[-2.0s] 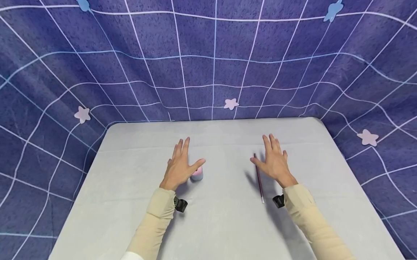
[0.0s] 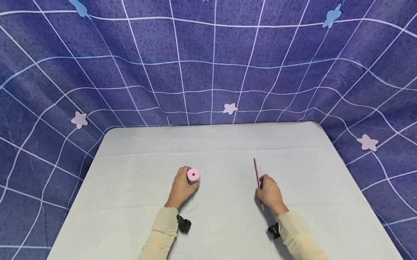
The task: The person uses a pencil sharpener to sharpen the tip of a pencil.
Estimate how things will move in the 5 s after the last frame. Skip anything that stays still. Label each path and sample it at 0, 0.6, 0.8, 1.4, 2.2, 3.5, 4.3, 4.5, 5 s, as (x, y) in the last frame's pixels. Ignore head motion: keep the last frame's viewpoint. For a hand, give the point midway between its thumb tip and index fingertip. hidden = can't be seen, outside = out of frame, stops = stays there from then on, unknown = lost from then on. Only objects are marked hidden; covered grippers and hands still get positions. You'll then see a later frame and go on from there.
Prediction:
blue and pink pencil sharpener: (194, 176) (191, 172) (191, 170) (195, 165) (205, 169) (205, 177) stops
red striped pencil: (258, 183) (263, 173) (264, 169) (258, 163) (237, 168) (233, 174) (231, 174) (232, 173) (234, 175)
left hand: (191, 177) (187, 173) (186, 171) (187, 165) (198, 168) (200, 175) (198, 173) (198, 174) (201, 176)
right hand: (256, 185) (263, 178) (264, 173) (258, 164) (237, 168) (233, 174) (230, 175) (231, 172) (235, 172)

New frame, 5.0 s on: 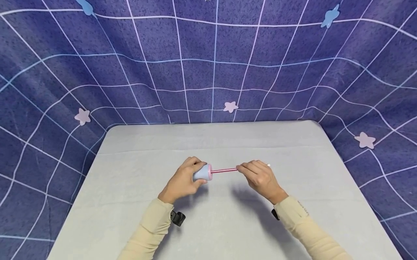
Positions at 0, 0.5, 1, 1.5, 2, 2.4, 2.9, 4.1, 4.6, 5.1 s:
right hand: (235, 167) (231, 179) (230, 170) (236, 166) (232, 174) (231, 172) (233, 164) (234, 170) (235, 166) (234, 175)

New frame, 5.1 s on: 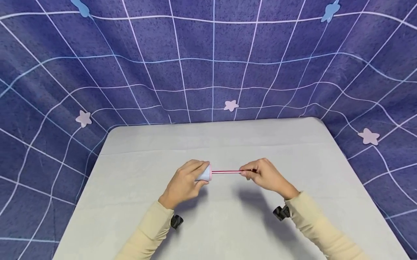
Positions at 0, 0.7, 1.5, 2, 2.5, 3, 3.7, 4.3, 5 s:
right hand: (235, 174) (235, 167) (231, 176) (231, 174) (232, 165) (234, 168) (232, 171) (233, 167) (234, 170)

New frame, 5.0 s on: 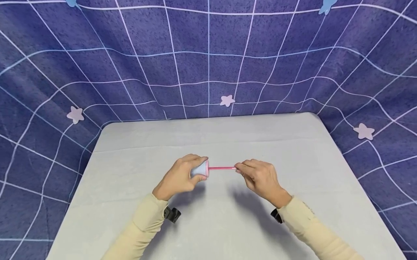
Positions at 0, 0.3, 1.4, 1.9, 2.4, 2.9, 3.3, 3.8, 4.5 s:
blue and pink pencil sharpener: (201, 169) (203, 173) (200, 166) (205, 172) (196, 168) (197, 168) (204, 173) (203, 173) (193, 173)
left hand: (203, 167) (204, 173) (202, 165) (204, 170) (199, 167) (201, 169) (205, 171) (203, 170) (197, 173)

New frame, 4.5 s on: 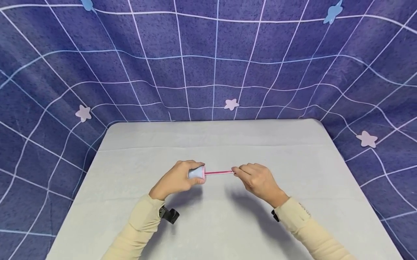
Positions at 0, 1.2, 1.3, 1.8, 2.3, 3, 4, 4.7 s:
blue and pink pencil sharpener: (197, 173) (209, 185) (207, 179) (200, 173) (202, 172) (203, 176) (202, 174) (208, 179)
red striped pencil: (229, 172) (236, 183) (234, 178) (231, 172) (230, 174) (232, 173) (233, 171) (234, 178)
left hand: (201, 174) (207, 181) (206, 176) (203, 172) (203, 171) (205, 175) (203, 173) (205, 176)
right hand: (230, 171) (235, 185) (233, 181) (231, 170) (229, 177) (229, 177) (231, 170) (232, 181)

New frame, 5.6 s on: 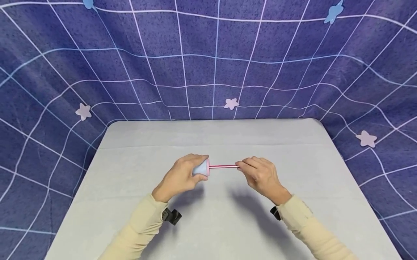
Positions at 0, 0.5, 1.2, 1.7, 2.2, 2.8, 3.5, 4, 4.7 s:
blue and pink pencil sharpener: (202, 168) (211, 181) (203, 176) (199, 177) (201, 175) (206, 181) (200, 170) (197, 173) (205, 179)
red striped pencil: (233, 166) (238, 180) (234, 172) (231, 178) (232, 175) (233, 180) (231, 168) (229, 172) (232, 176)
left hand: (204, 167) (209, 179) (204, 174) (203, 177) (203, 175) (205, 178) (201, 169) (201, 176) (205, 177)
right hand: (232, 165) (236, 181) (232, 171) (231, 175) (230, 175) (232, 183) (230, 167) (229, 170) (230, 178)

